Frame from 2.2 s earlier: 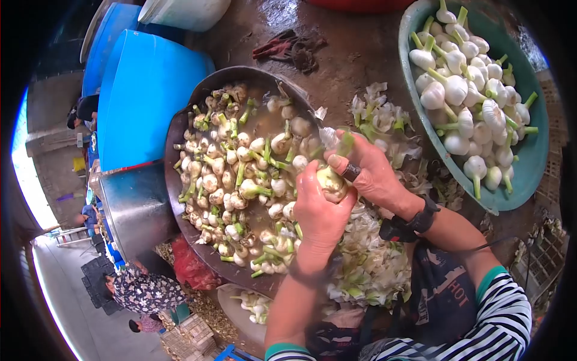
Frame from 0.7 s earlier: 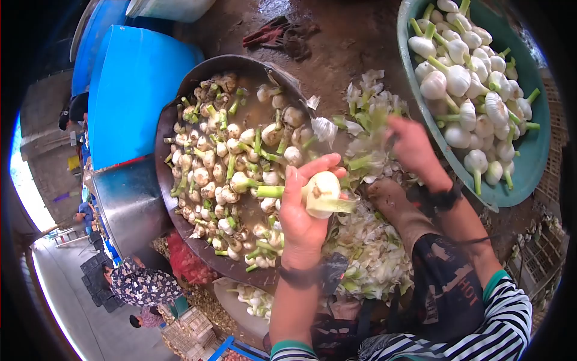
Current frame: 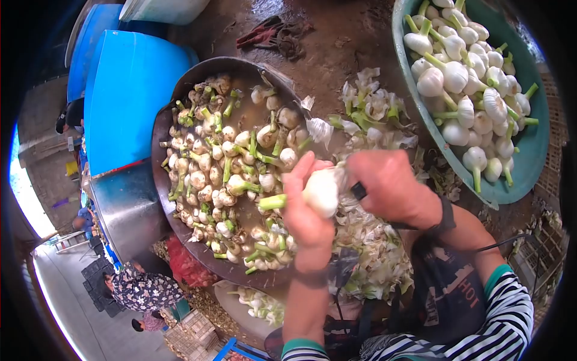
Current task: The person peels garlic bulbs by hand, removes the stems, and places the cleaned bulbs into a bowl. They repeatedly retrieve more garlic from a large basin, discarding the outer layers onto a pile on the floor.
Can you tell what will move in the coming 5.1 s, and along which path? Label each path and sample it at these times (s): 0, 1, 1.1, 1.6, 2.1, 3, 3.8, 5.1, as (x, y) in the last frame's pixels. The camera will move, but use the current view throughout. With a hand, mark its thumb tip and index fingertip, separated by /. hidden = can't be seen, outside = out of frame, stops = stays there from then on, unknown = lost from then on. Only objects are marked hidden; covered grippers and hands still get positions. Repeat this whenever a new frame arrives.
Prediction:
garlic bulb with green stem: (320, 193) (288, 183) (283, 186) hidden hidden hidden hidden hidden
garlic bulb with green stem: hidden hidden hidden hidden hidden (236, 250) (250, 236) (254, 264)
left hand: (278, 179)/(307, 155) (253, 178)/(267, 157) (249, 179)/(265, 160) (254, 200)/(265, 187) (271, 264)/(277, 255) (257, 247)/(223, 238) (256, 252)/(243, 231) (219, 255)/(229, 234)
right hand: (359, 183)/(357, 172) (400, 151)/(385, 140) (367, 157)/(361, 147) (359, 161)/(347, 154) (232, 113)/(227, 113) (221, 233)/(222, 220) (262, 226)/(257, 224) (267, 231)/(276, 239)

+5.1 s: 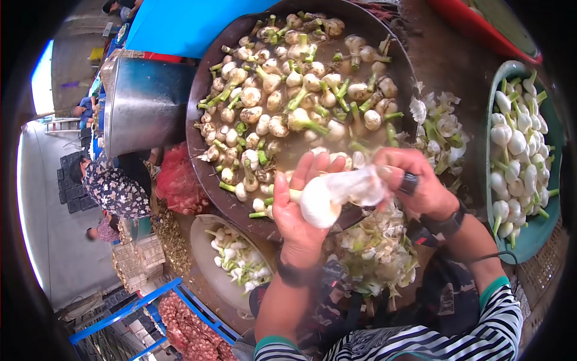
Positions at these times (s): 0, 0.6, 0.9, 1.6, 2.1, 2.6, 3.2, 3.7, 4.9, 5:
garlic bulb with green stem: (320, 202) (320, 209) (315, 211) (321, 182) (316, 199) (299, 201) (328, 200) hidden (340, 211) (348, 218)
garlic bulb with green stem: hidden hidden hidden hidden hidden hidden (303, 159) (326, 183) (342, 174) (336, 176)
left hand: (275, 176)/(311, 155) (283, 177)/(319, 157) (278, 180)/(308, 162) (290, 182)/(318, 166) (295, 188)/(311, 177) (285, 187)/(296, 182) (318, 174)/(297, 148) (350, 189)/(310, 168) (315, 176)/(338, 172) (335, 182)/(340, 170)
right hand: (386, 167)/(376, 182) (362, 197)/(359, 178) (354, 212)/(356, 202) (354, 203)/(345, 192) (456, 108)/(445, 93) (344, 56)/(335, 53) (329, 131)/(324, 128) (336, 160)/(331, 158) (361, 169)/(350, 162) (362, 182)/(348, 176)

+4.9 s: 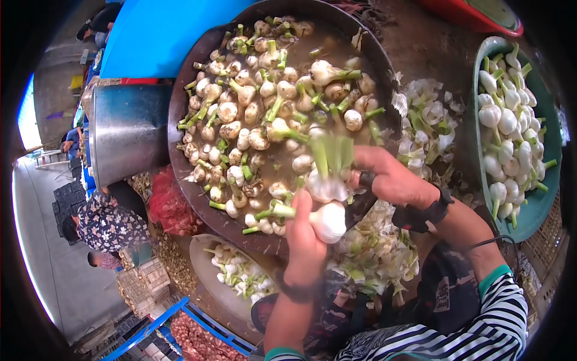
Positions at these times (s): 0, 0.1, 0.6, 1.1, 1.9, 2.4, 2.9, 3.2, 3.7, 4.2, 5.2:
garlic bulb with green stem: (329, 222) (337, 230) (331, 235) (341, 258) (349, 233) (336, 250) (355, 225) (346, 236) (337, 241) (236, 266) (341, 207)
garlic bulb with green stem: (326, 185) (319, 189) (320, 190) (343, 219) (336, 173) (332, 206) (351, 183) (342, 197) (327, 204) (223, 231) hidden
garlic bulb with green stem: (323, 73) (323, 73) (323, 73) (323, 73) (323, 73) (323, 73) (323, 73) (323, 73) (323, 73) (323, 72) (315, 171)
left hand: (299, 190)/(323, 182) (318, 196)/(324, 180) (304, 198)/(333, 182) (313, 228)/(358, 199) (345, 210)/(323, 174) (290, 211)/(320, 177) (340, 210)/(333, 175) (311, 196)/(349, 182) (297, 206)/(334, 184) (198, 237)/(217, 211) (346, 175)/(310, 144)
right hand: (345, 178)/(332, 172) (347, 192)/(332, 187) (364, 210)/(348, 202) (412, 129)/(405, 112) (357, 184)/(347, 153) (403, 138)/(391, 122) (366, 178)/(358, 161) (377, 188)/(368, 182) (458, 110)/(444, 86) (356, 80)/(338, 66) (336, 148)/(322, 115)

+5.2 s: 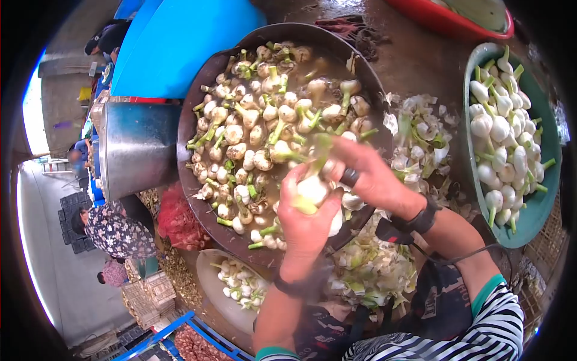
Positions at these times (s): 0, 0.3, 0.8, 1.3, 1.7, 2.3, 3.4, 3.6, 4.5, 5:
garlic bulb with green stem: (334, 221) (338, 227) (316, 251) (314, 229) (314, 230) (322, 227) hidden hidden hidden hidden
garlic bulb with green stem: (312, 190) (322, 196) (317, 211) (315, 191) (324, 196) (330, 195) hidden hidden hidden hidden
left hand: (338, 192)/(305, 166) (344, 201)/(315, 167) (282, 205)/(325, 200) (294, 195)/(295, 185) (305, 203)/(301, 196) (320, 207)/(316, 202) (470, 161)/(455, 131) (328, 216)/(338, 207) (285, 237)/(299, 229) (258, 258)/(269, 244)
right hand: (325, 170)/(315, 140) (334, 176)/(325, 155) (336, 188)/(323, 173) (338, 212)/(324, 197) (430, 112)/(426, 96) (357, 193)/(354, 184) (421, 152)/(411, 142) (422, 137)/(404, 118) (280, 87)/(278, 88) (318, 140)/(296, 126)

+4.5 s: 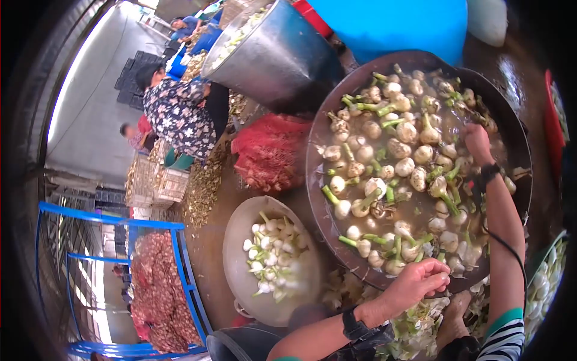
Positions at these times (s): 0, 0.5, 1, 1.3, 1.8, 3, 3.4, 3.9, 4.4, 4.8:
garlic bulb with green stem: hidden hidden hidden hidden hidden (347, 359) (370, 343) (393, 324) (392, 355) (399, 314)
left hand: (442, 273)/(447, 272) (430, 283)/(437, 274) (443, 286)/(447, 282) (437, 289)/(436, 290) (392, 247)/(401, 230) (331, 340)/outside (389, 329)/(389, 307) (350, 347)/(369, 343) outside/(367, 356) outside
right hand: (468, 135)/(465, 133) (478, 207)/(472, 182) (467, 150)/(468, 145) (474, 150)/(467, 149) (409, 257)/(404, 224) outside/(383, 352) (434, 311)/(442, 285) (448, 322)/(453, 304) (416, 347)/(424, 313) (410, 325)/(406, 302)

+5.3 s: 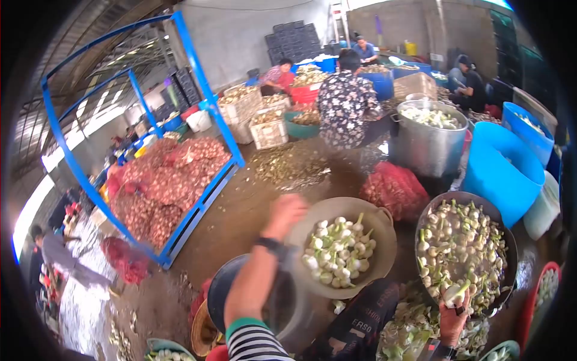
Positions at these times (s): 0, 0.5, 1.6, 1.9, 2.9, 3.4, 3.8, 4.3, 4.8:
garlic bulb with green stem: (454, 295) (464, 285) (463, 273) (463, 278) (466, 268) (461, 272) (461, 261) (452, 269) (457, 273)
left hand: (297, 206)/(301, 204) (474, 275)/(471, 275) (471, 260)/(469, 262) (473, 268)/(471, 266) (469, 255)/(467, 256) (466, 262)/(467, 257) (460, 242)/(475, 247) (455, 253)/(458, 260) (458, 261)/(460, 267)
right hand: (461, 298)/(468, 284) (467, 294)/(474, 278) (464, 292)/(467, 283) (461, 291)/(464, 287) (471, 275)/(474, 268) (464, 286)/(467, 283) (436, 318)/(437, 314) (477, 266)/(475, 265) (492, 256)/(491, 255)

